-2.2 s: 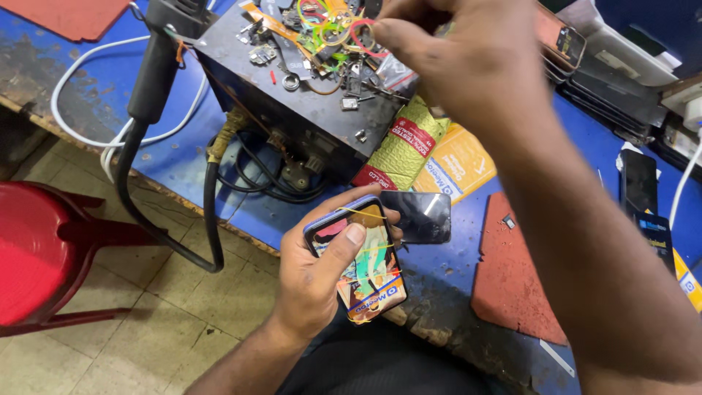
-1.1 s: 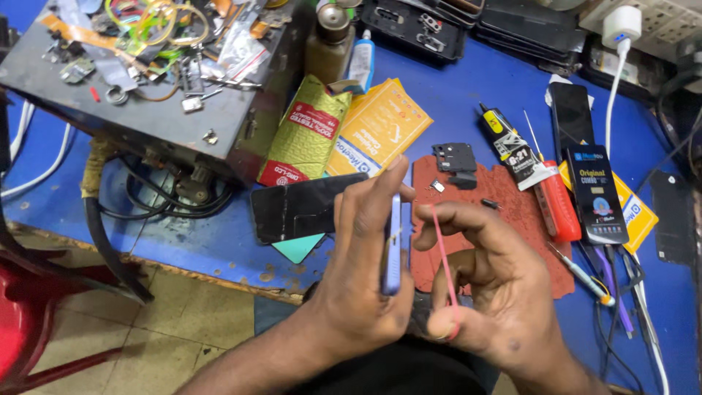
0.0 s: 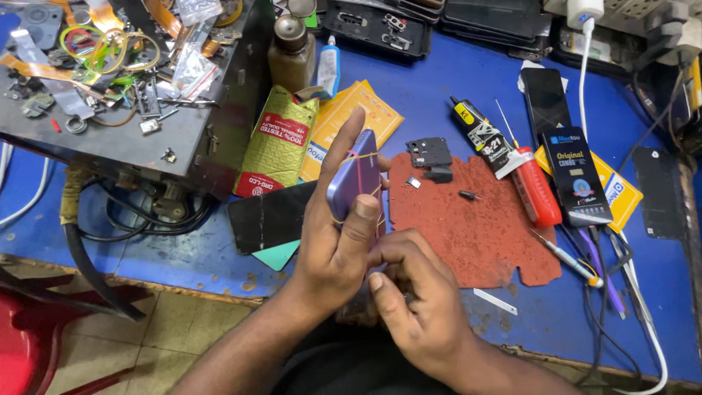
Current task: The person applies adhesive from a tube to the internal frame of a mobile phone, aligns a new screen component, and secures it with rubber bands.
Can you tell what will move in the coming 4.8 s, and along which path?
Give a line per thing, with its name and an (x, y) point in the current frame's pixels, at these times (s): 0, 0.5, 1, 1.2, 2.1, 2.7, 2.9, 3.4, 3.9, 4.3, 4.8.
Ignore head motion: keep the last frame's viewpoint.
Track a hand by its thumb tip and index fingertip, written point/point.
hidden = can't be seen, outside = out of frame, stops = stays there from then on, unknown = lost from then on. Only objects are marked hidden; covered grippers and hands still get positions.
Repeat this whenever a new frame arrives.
purple smartphone with colorful screen film: (356, 187) (374, 218) (328, 228) (329, 224) (319, 239) (342, 218) (332, 230) (329, 230) (328, 232) (335, 207) (369, 214)
pink rubber band: (360, 181) (378, 194) (434, 208) (440, 211) (423, 219) (367, 230) (332, 223) (401, 240) (413, 247) (299, 199) hidden
left hand: (371, 198)/(352, 123) (383, 241)/(346, 149) (314, 194)/(325, 158) (317, 193)/(320, 156) (319, 220)/(336, 183) (344, 231)/(321, 158) (341, 230)/(367, 184) (315, 207)/(356, 188) (324, 224)/(361, 194) (350, 208)/(371, 171) (352, 181)/(356, 150)
right hand: (366, 284)/(372, 256) (406, 256)/(418, 235) (564, 213)/(570, 221) (585, 236)/(569, 245) (493, 193)/(504, 202) (377, 284)/(388, 261) (398, 270)/(405, 251) (435, 228)/(435, 235) (466, 226)/(466, 239) (452, 268)/(483, 268) (408, 237)/(409, 184)

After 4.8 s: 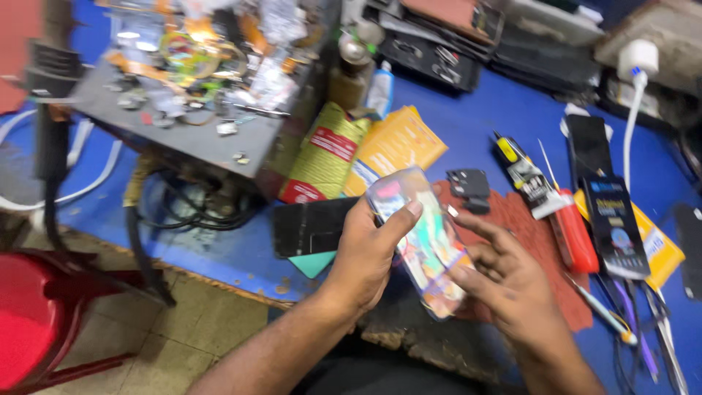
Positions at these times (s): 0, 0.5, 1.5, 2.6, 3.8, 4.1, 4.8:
purple smartphone with colorful screen film: (422, 241) (449, 222) (283, 301) (384, 309) (428, 296) (420, 273) (387, 238)
tan rubber band: hidden hidden (239, 95) (466, 259) (459, 259) (437, 272) (417, 249)
left hand: (415, 209)/(421, 180) (390, 211)/(389, 167) (267, 270)/(283, 232) (398, 295)/(398, 215) (432, 293)/(441, 239) (427, 286)/(423, 221) (413, 266)/(391, 196)
right hand: (457, 270)/(463, 219) (488, 254)/(503, 211) (221, 95)/(212, 87) (464, 300)/(447, 217) (463, 287)/(454, 245) (427, 310)/(449, 244) (395, 314)/(417, 282)

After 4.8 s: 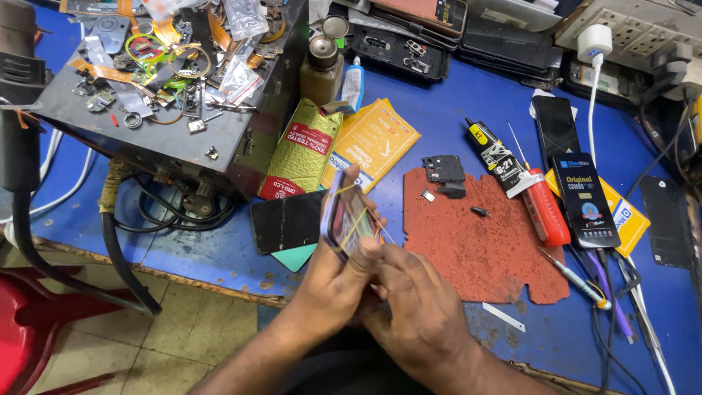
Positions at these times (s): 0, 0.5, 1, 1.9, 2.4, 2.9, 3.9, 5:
purple smartphone with colorful screen film: (349, 219) (370, 261) (329, 235) (341, 245) (332, 248) (344, 210) (344, 241) (327, 208)
tan rubber band: (378, 228) (372, 250) (454, 230) (418, 231) (465, 227) (353, 220) (425, 236) (354, 232)
left hand: (375, 244)/(351, 179) (378, 240)/(393, 201) (329, 207)/(339, 172) (354, 228)/(367, 184) (338, 236)/(356, 185) (371, 227)/(340, 168) (338, 223)/(373, 203) (320, 195)/(347, 178)
right hand: (363, 294)/(379, 259) (418, 275)/(420, 244) (559, 253)/(569, 267) (454, 238)/(467, 233) (585, 208)/(583, 220) (373, 302)/(388, 274) (487, 199)/(493, 220) (374, 324)/(364, 287)

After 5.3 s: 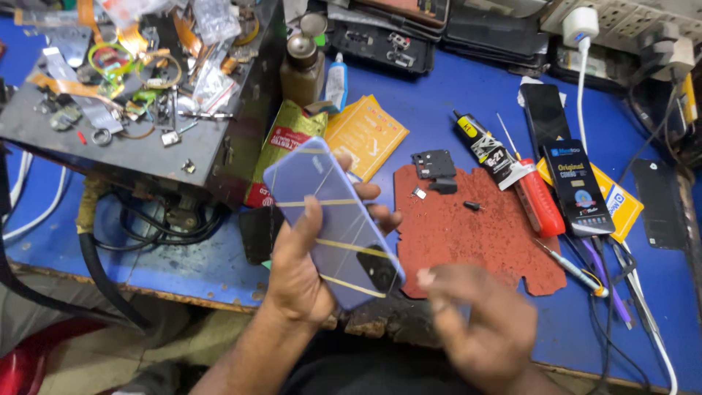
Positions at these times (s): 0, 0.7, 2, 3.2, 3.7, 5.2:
purple smartphone with colorful screen film: (335, 223) (369, 231) (405, 230) (413, 240) (375, 234) (338, 294)
left hand: (306, 204)/(342, 169) (356, 230)/(344, 164) (380, 215)/(382, 182) (380, 217)/(384, 188) (377, 226)/(379, 187) (350, 281)/(362, 250)
right hand: (419, 303)/(416, 277) (405, 300)/(420, 268) (402, 274)/(441, 200) (422, 284)/(412, 221) (375, 297)/(405, 206) (425, 254)/(410, 229)

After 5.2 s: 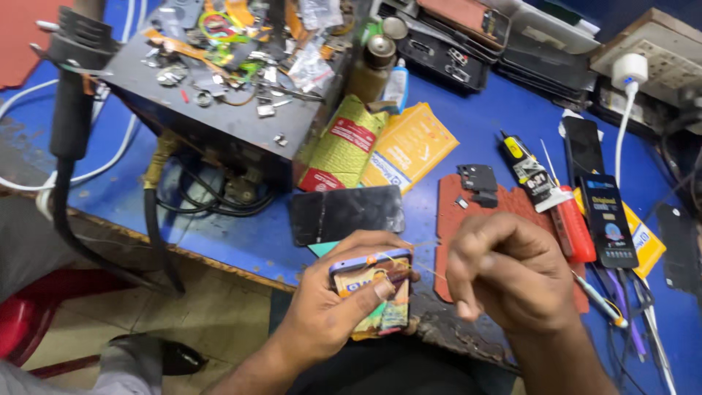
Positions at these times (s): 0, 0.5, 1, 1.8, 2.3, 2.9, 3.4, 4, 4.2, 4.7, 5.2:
purple smartphone with colorful screen film: (373, 294) (332, 268) (297, 223) (394, 294) (422, 304) (383, 270) (311, 308) (241, 290) (242, 295) (329, 311) (236, 251)
orange rubber band: (422, 270) (365, 285) (348, 239) (434, 287) (458, 294) (403, 250) hidden hidden hidden hidden hidden
lime green rubber band: hidden hidden hidden hidden hidden hidden hidden (194, 27) (219, 39) (418, 239) (363, 288)
left hand: (387, 283)/(399, 256) (339, 248)/(319, 242) (193, 165)/(240, 139) (415, 290)/(420, 247) (440, 314)/(462, 278) (399, 258)/(391, 209) (326, 303)/(333, 260) (240, 268)/(267, 244) (243, 276)/(256, 235) (341, 299)/(349, 268) (210, 234)/(213, 208)
right hand: (466, 265)/(453, 240) (394, 340)/(394, 310) (538, 368)/(540, 380) (440, 310)/(419, 262) (472, 297)/(451, 267) (425, 297)/(440, 243) (291, 257)/(281, 218) (194, 12)/(203, 12) (243, 52)/(257, 56) (405, 267)/(399, 218) (408, 327)/(417, 335)

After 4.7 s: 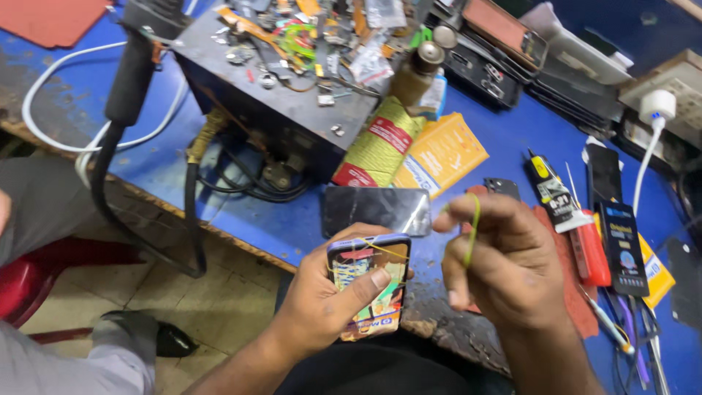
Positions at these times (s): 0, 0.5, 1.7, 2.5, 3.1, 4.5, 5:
purple smartphone with colorful screen film: (370, 285) (320, 201) (447, 291) (484, 276) (572, 163) (635, 148) (635, 148)
lime green rubber band: (473, 228) (385, 276) (464, 290) (485, 270) hidden hidden hidden
black and yellow glue tube: (554, 193) (554, 193) (554, 193) (554, 193) hidden (604, 300) (568, 309)
small black glue cap: (528, 244) (528, 244) (528, 244) (528, 244) (528, 244) (534, 261) (558, 288)
left hand: (384, 276)/(393, 248) (305, 180)/(306, 157) (458, 287)/(473, 250) (455, 283)/(469, 246) (450, 233)/(457, 209) (558, 267)/(556, 252) (578, 292)/(585, 282)
right hand: (457, 253)/(455, 206) (426, 321)/(432, 331) (475, 280)/(458, 252) (509, 271)/(502, 249) (556, 209)/(596, 164) (594, 310)/(616, 275) (553, 321)/(580, 288)

